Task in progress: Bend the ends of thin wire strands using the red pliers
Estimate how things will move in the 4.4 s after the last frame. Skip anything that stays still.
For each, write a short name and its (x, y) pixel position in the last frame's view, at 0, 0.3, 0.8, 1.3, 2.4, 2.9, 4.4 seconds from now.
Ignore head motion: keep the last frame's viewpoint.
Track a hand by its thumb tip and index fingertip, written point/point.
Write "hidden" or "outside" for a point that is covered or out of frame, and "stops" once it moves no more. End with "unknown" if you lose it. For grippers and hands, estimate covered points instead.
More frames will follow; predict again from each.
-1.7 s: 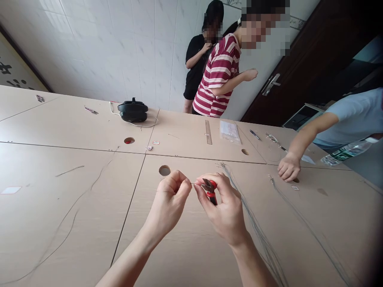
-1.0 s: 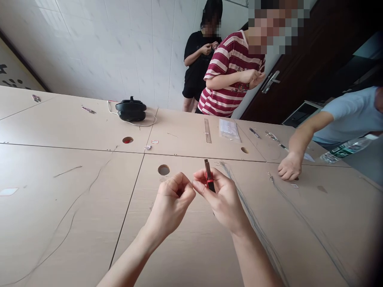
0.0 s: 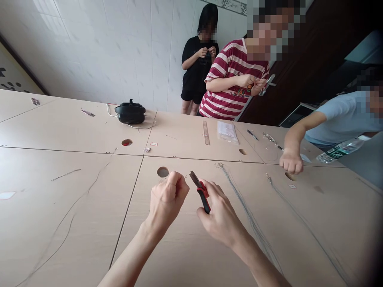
red and black pliers: (201, 191) (197, 190) (195, 189) (194, 190) (191, 189) (192, 189) (200, 187)
left hand: (177, 183)/(178, 188) (179, 184)/(182, 191) (179, 184)/(182, 191) (178, 184)/(181, 190) (178, 181)/(180, 187) (180, 181)/(181, 186) (188, 187)/(192, 193)
right hand: (204, 208)/(196, 182) (200, 209)/(191, 185) (200, 209)/(191, 196) (197, 209)/(198, 206) (192, 207)/(189, 200) (193, 207)/(190, 202) (202, 202)/(197, 196)

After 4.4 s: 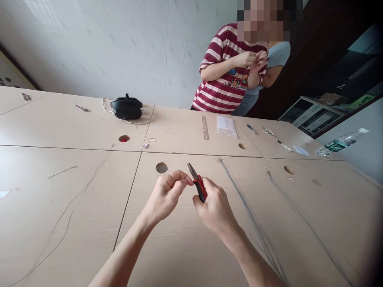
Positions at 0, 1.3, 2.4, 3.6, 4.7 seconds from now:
red and black pliers: (198, 182) (201, 179) (200, 182) (205, 182) (209, 175)
left hand: (186, 182)/(190, 188) (180, 189)/(189, 194) (188, 176)/(189, 179) (185, 172)/(181, 180) (188, 172)/(185, 183)
right hand: (200, 197)/(195, 191) (202, 194)/(197, 187) (202, 197)/(196, 189) (199, 193)/(195, 184) (195, 177)/(195, 172)

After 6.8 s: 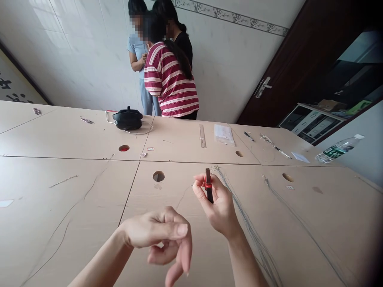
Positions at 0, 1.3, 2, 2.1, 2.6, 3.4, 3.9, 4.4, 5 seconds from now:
red and black pliers: (208, 185) (220, 184) (212, 190) (209, 194) (208, 196) (207, 197) (204, 184) (190, 189) (189, 189)
thin wire strand: (184, 194) (197, 187) (177, 185) (176, 186) (189, 188) (189, 190) (178, 182) (181, 180) (182, 180)
left hand: (190, 227)/(180, 277) (199, 201)/(195, 234) (112, 167)/(133, 168) (125, 166)/(148, 156) (183, 183)/(185, 199) (185, 186)/(182, 198) (175, 180)/(175, 189) (173, 185)/(173, 190) (175, 185)/(177, 190)
right hand: (196, 187)/(195, 182) (205, 183)/(204, 177) (198, 187)/(196, 181) (195, 190)/(193, 184) (194, 191)/(192, 183) (194, 190)/(192, 183) (197, 191)/(194, 182) (191, 203)/(186, 196) (191, 204)/(188, 202)

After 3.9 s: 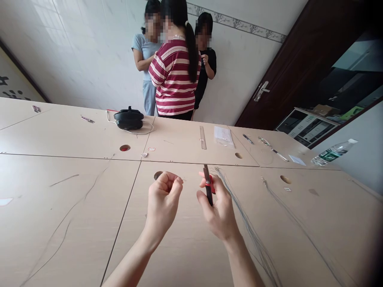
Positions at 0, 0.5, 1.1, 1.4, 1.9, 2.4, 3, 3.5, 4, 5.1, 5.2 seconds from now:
red and black pliers: (208, 183) (193, 189) (193, 189) (192, 188) (193, 186) (194, 186) stops
left hand: (180, 179)/(179, 188) (177, 184)/(177, 189) (179, 185)/(181, 189) (179, 184)/(181, 189) (181, 180)/(184, 189) (182, 186)/(188, 192) (186, 183)/(192, 190) (186, 183)/(192, 191) (186, 183)/(192, 192) (184, 183)/(188, 190) (185, 183)/(187, 187)
right hand: (201, 191)/(198, 181) (194, 202)/(189, 195) (194, 203)/(192, 201) (193, 203)/(193, 203) (192, 199)/(189, 196) (194, 199)/(188, 194) (196, 197)/(190, 194) (196, 197)/(190, 192) (196, 195)/(190, 192) (197, 197)/(194, 195) (197, 198)/(195, 197)

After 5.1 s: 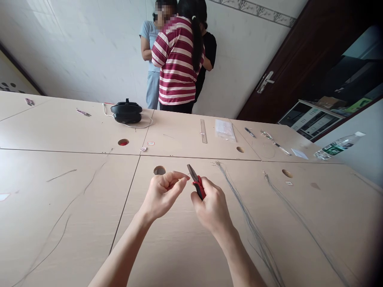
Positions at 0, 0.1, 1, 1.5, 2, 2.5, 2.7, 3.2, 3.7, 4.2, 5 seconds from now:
red and black pliers: (197, 182) (197, 182) (196, 184) (195, 184) (214, 178) (214, 179) (213, 182) (215, 182) (222, 178) (215, 183) (217, 185)
thin wire strand: (189, 177) (188, 176) (188, 176) (187, 175) (194, 182) (192, 183) (191, 184) (187, 180) (192, 180) (191, 188) (194, 190)
left hand: (184, 178)/(188, 185) (184, 179)/(187, 183) (183, 178)/(185, 183) (184, 177)/(184, 183) (190, 183)/(190, 190) (186, 183)/(187, 187) (185, 182)/(185, 189) (171, 172)/(179, 166) (141, 174)/(133, 202) (186, 191)/(189, 183) (191, 188)/(193, 197)
right hand: (197, 193)/(194, 191) (197, 193)/(195, 192) (198, 195)/(196, 195) (196, 194)/(194, 193) (198, 183)/(199, 184) (197, 183)/(199, 184) (196, 186)/(198, 185) (199, 184)/(201, 183) (204, 181)/(207, 181) (197, 187)/(199, 185) (198, 190)/(199, 189)

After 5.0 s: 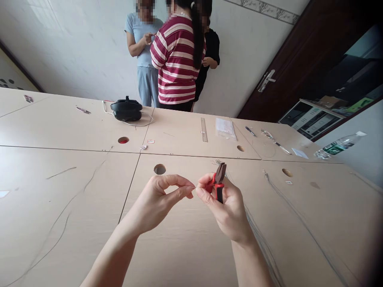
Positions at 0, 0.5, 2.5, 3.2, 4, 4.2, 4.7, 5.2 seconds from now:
red and black pliers: (218, 183) (219, 185) (221, 181) (227, 185) (274, 172) (263, 175) (222, 187) (225, 184)
thin wire strand: (195, 188) (196, 188) (171, 181) (202, 187) (182, 190) (217, 182) (196, 191) (178, 185)
left hand: (192, 186)/(194, 195) (194, 190)/(197, 191) (96, 166)/(97, 176) (193, 180)/(208, 194) unknown
right hand: (199, 188)/(200, 187) (200, 188)/(200, 186) (202, 186)/(203, 184) (207, 188)/(207, 187) (251, 170)/(255, 167) (240, 173)/(244, 171) (202, 190)/(201, 186) (205, 185)/(204, 181)

